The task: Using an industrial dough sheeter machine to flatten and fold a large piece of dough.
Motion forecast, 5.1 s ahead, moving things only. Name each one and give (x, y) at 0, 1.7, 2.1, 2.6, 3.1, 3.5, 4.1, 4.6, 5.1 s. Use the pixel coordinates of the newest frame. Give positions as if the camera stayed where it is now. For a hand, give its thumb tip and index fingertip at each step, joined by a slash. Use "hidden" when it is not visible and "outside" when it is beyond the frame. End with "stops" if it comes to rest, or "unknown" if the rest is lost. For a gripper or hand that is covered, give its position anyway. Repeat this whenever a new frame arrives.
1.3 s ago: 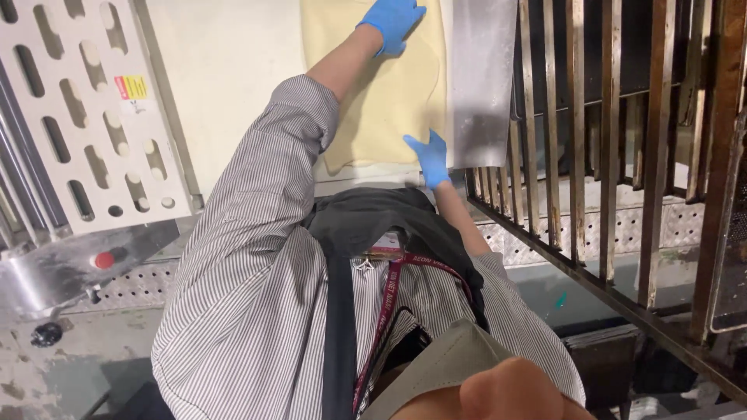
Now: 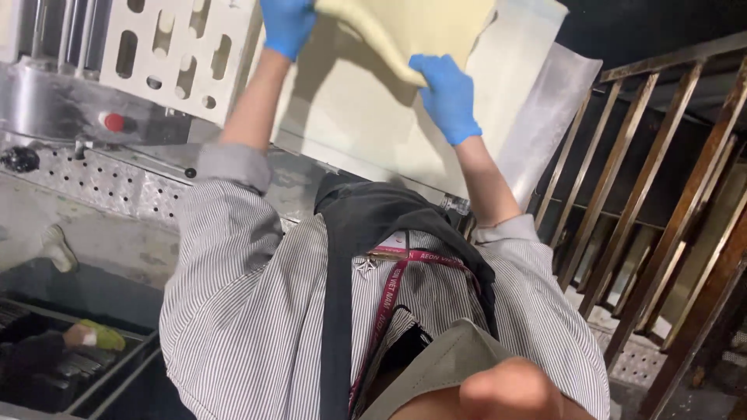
pale yellow dough sheet: (403, 29) (361, 63) (374, 58) stops
thickness lever with large black ball knob: (20, 159) (20, 159) (20, 159) (20, 159) (20, 159) outside outside outside outside
metal direction lever with small black end knobs: (131, 159) (131, 159) (131, 159) (112, 154) (105, 158) (102, 153) (101, 151) (92, 151) (99, 149)
right hand: (421, 86)/(413, 67) (306, 107)/(323, 70) (271, 122)/(292, 96) (230, 114)/(240, 106) (235, 112)/(246, 104) (245, 111)/(254, 105) (174, 158)/(183, 155) (162, 171)/(178, 169) (173, 188)/(184, 163)

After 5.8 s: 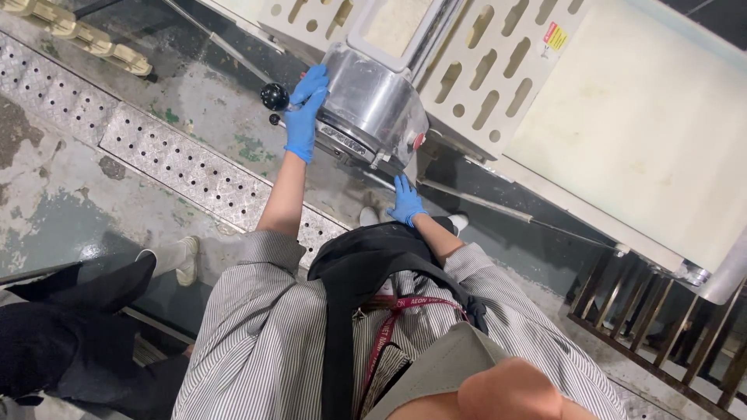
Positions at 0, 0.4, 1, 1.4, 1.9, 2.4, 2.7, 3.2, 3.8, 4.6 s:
thickness lever with large black ball knob: (274, 97) (275, 97) (298, 106) (302, 110) (301, 107) (303, 108) (303, 108) (308, 115) (314, 119) (315, 121)
left hand: (323, 92)/(323, 77) (336, 108)/(328, 82) (340, 103)/(326, 77) (359, 122)/(325, 73) (358, 120)/(337, 92) (371, 133)/(324, 94) (370, 132)/(334, 107) (365, 126)/(309, 92) (384, 131)/(324, 108) (388, 137)/(327, 107)
right hand: (386, 211)/(398, 173) (387, 211)/(398, 175) (390, 194)/(397, 191) (394, 196)/(399, 190) (394, 198)/(402, 183) (394, 200)/(402, 186) (394, 200)/(402, 185) (382, 211)/(396, 176) stops

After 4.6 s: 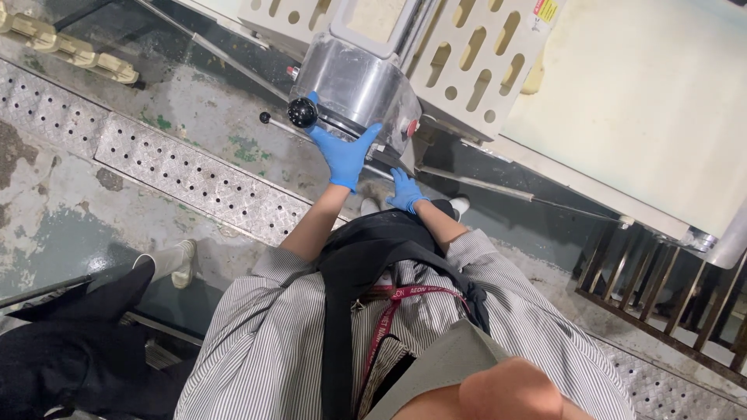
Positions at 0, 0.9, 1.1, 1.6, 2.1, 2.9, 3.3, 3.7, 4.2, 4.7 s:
thickness lever with large black ball knob: (302, 113) (332, 126) (334, 124) (335, 124) (331, 117) (336, 121) (346, 128) stops
metal direction lever with small black end knobs: (331, 150) (344, 155) (345, 154) (348, 155) (345, 156) (346, 153) (334, 147) stops
left hand: (378, 124)/(314, 98) (384, 127)/(318, 99) (380, 125)/(327, 91) (369, 131)/(381, 122) (358, 123)/(374, 121) (366, 122)/(384, 122) (370, 126)/(383, 123) (374, 134)/(389, 123) (373, 134)/(394, 117) (373, 132)/(396, 120)
right hand: (386, 201)/(392, 167) (392, 186)/(402, 187) (394, 182)/(400, 181) (393, 185)/(401, 176) (389, 185)/(399, 172) (393, 187)/(403, 174) (387, 201)/(396, 164) stops

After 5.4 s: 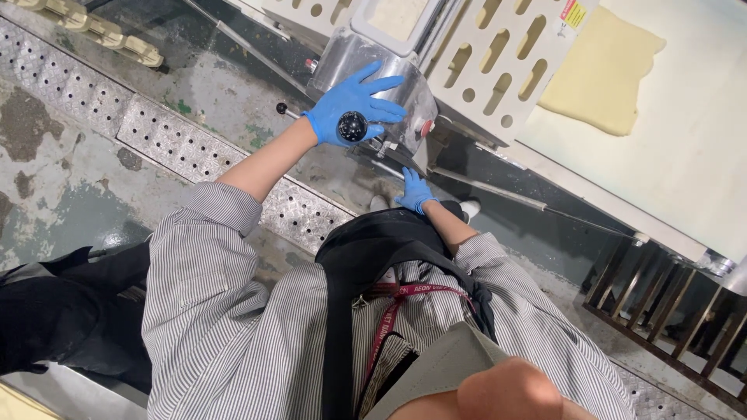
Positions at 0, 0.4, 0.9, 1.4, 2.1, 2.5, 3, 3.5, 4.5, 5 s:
thickness lever with large black ball knob: (351, 126) (351, 125) (373, 137) (372, 134) (370, 130) (369, 131) (369, 130) (373, 135) (386, 145) (385, 144)
left hand: (380, 133)/(401, 123) (377, 128)/(394, 124) (393, 136)/(399, 134) (394, 143)/(394, 141) (392, 137)/(392, 140) (391, 137)/(391, 140) (389, 137)/(393, 140) (391, 139)/(389, 142) (389, 149)/(391, 143) (391, 146)/(392, 147)
right hand: (394, 200)/(405, 165) (394, 198)/(404, 165) (407, 184)/(410, 182) (407, 182)/(407, 175) (406, 187)/(407, 170) (403, 189)/(407, 169) (401, 191)/(407, 168) (399, 195)/(409, 169) (393, 198)/(404, 164) (394, 198)/(404, 163)

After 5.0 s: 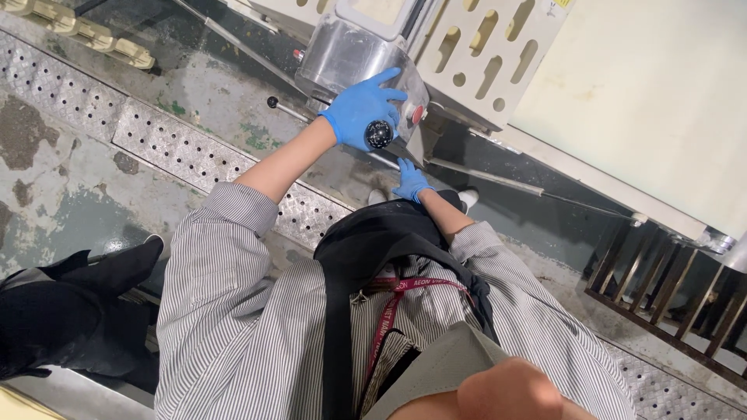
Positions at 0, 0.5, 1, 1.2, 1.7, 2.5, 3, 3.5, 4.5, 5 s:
right hand: (392, 191)/(400, 156) (391, 191)/(400, 156) (391, 191)/(400, 156) (391, 191)/(400, 156) (391, 191)/(400, 156) (395, 172)/(401, 174) (397, 173)/(400, 170) (396, 176)/(401, 165) (409, 178)/(401, 165) (405, 178)/(401, 166)

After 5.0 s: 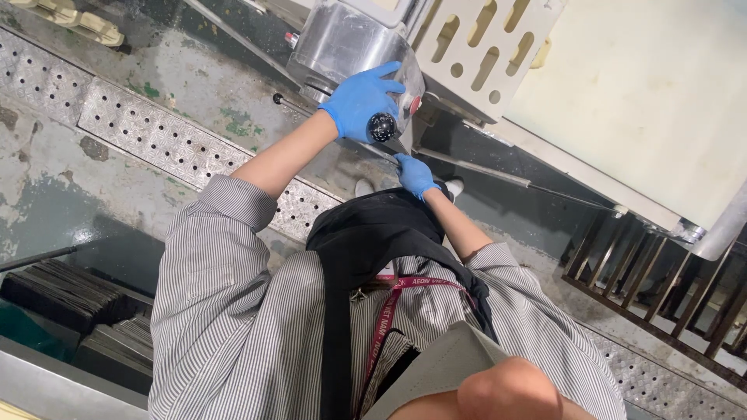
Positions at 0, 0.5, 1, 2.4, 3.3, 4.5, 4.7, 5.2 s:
pale yellow dough sheet: (528, 49) hidden hidden hidden hidden outside outside outside
left hand: (382, 127)/(388, 120) (382, 127)/(387, 120) (383, 131)/(389, 121) (535, 120)/(549, 100) (599, 146)/(592, 113) (600, 110)/(600, 109) (599, 103)/(585, 92) (475, 88)/(458, 78)
right hand: (397, 169)/(393, 156) (391, 166)/(393, 160) (393, 168)/(395, 160) (585, 142)/(609, 127) (638, 122)/(680, 91) (657, 61)/(679, 49) (687, 36)/(715, 2) (577, 44)/(597, 8)

